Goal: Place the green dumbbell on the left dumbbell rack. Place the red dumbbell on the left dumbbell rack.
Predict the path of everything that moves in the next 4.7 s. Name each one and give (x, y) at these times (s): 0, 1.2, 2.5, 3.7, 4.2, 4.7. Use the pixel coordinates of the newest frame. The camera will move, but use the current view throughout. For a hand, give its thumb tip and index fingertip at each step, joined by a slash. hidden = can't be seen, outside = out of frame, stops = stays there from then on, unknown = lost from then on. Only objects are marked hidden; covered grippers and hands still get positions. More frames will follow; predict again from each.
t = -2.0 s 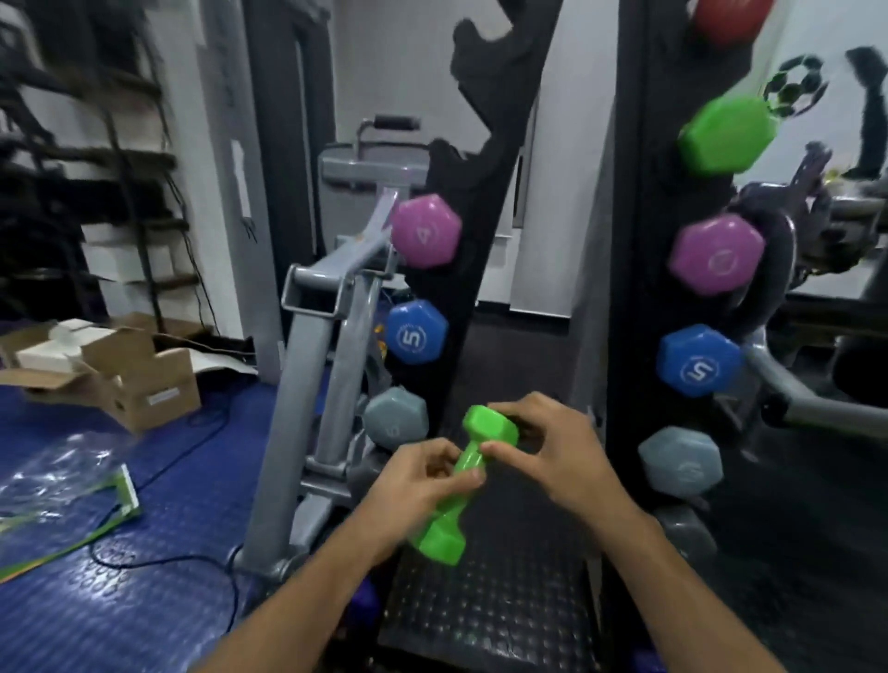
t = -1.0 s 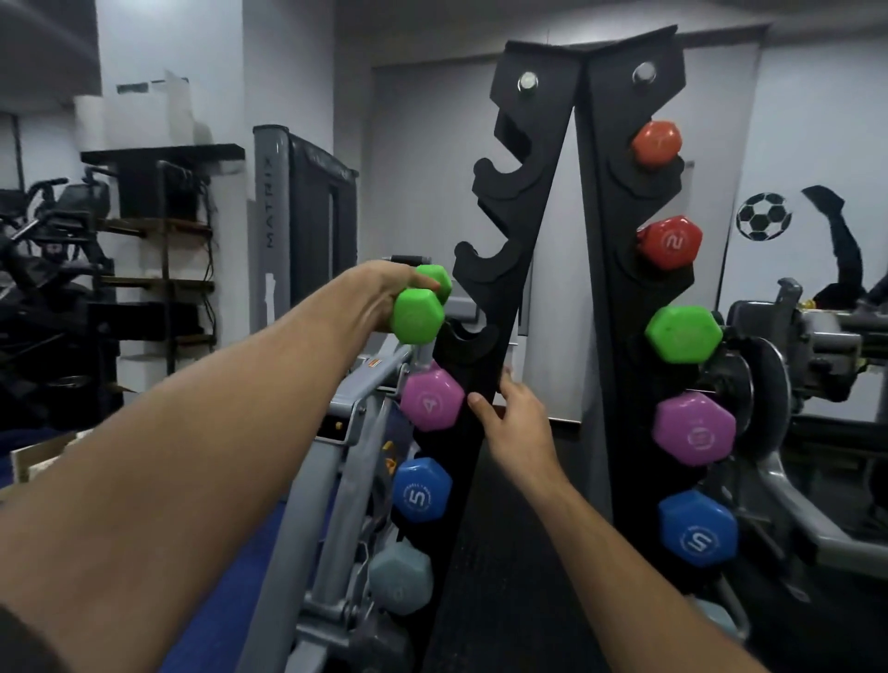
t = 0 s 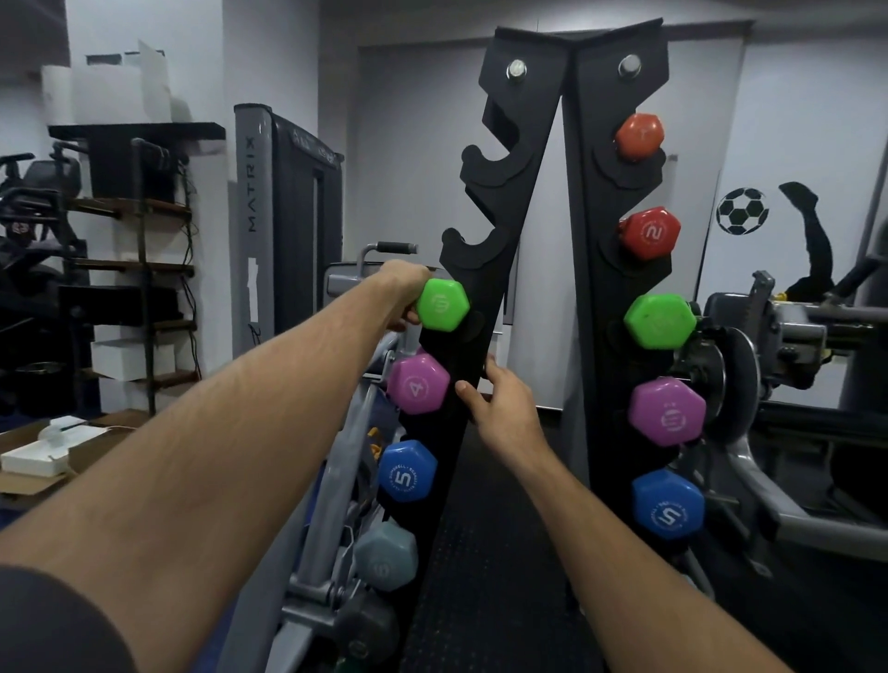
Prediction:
red dumbbell: hidden outside outside (357, 313) (422, 259) (468, 220)
left hand: (423, 282)/(428, 295) outside outside (390, 293)/(378, 301) unknown
right hand: (453, 381)/(473, 351) outside outside (452, 390)/(481, 363) stops

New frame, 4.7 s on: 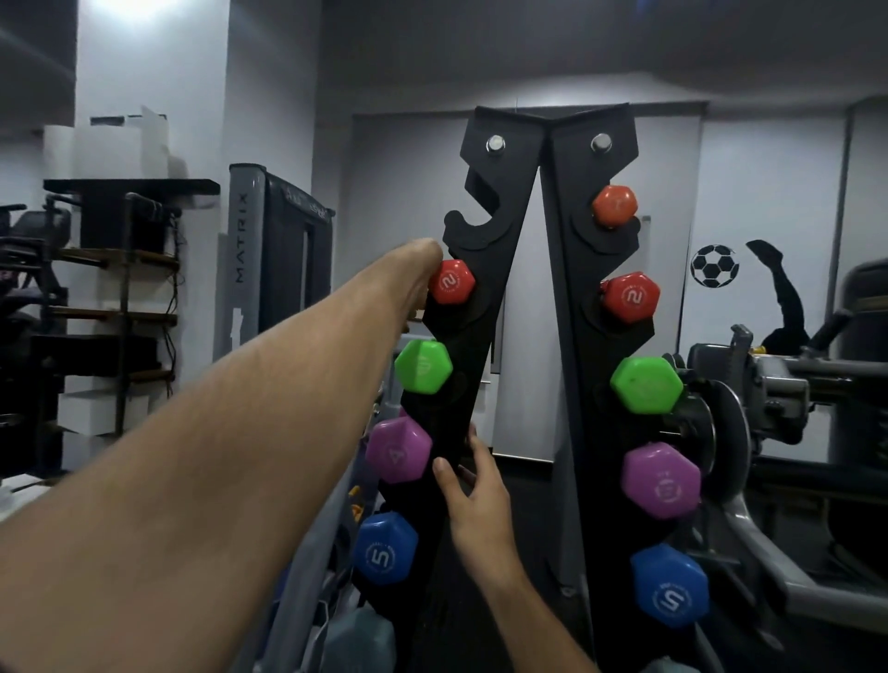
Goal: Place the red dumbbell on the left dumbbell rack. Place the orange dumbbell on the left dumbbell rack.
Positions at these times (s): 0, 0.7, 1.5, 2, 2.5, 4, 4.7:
orange dumbbell: outside outside outside outside outside outside (459, 406)
left hand: (431, 259)/(446, 279) (424, 204)/(447, 260) (365, 349)/(382, 346) outside outside outside (449, 424)/(446, 430)
right hand: (436, 457)/(464, 418) (437, 459)/(466, 420) (450, 525)/(474, 484) outside outside outside (523, 409)/(493, 413)

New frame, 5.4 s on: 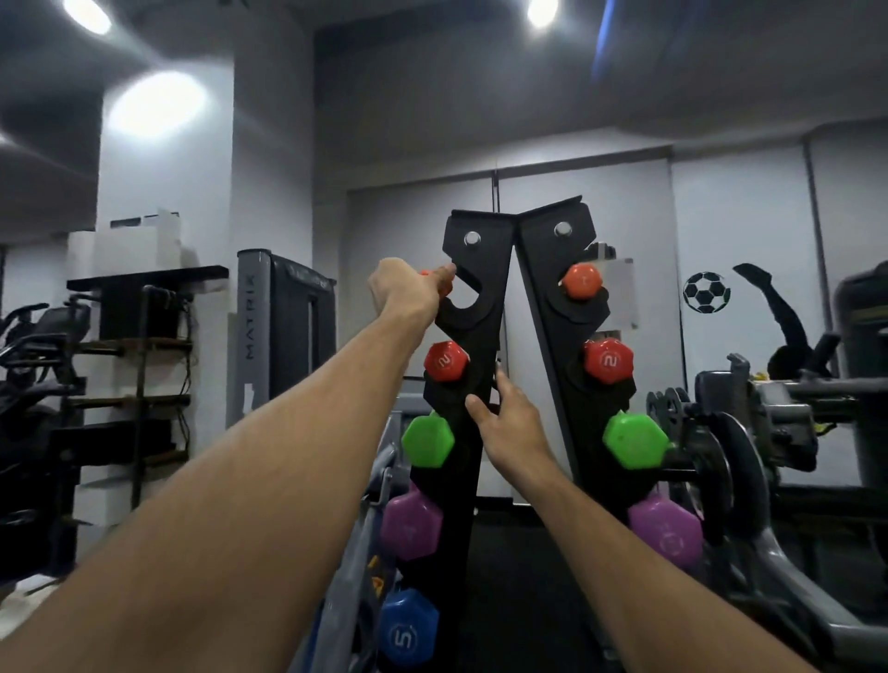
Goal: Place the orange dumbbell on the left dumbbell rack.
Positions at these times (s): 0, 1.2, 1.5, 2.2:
orange dumbbell: (438, 282) (460, 288) stops
left hand: (454, 260)/(437, 286) (482, 291)/(470, 296) (480, 288)/(469, 294) (465, 267)/(459, 286)
right hand: (465, 393)/(490, 362) (466, 398)/(488, 363) (467, 399)/(488, 364) (476, 410)/(496, 366)

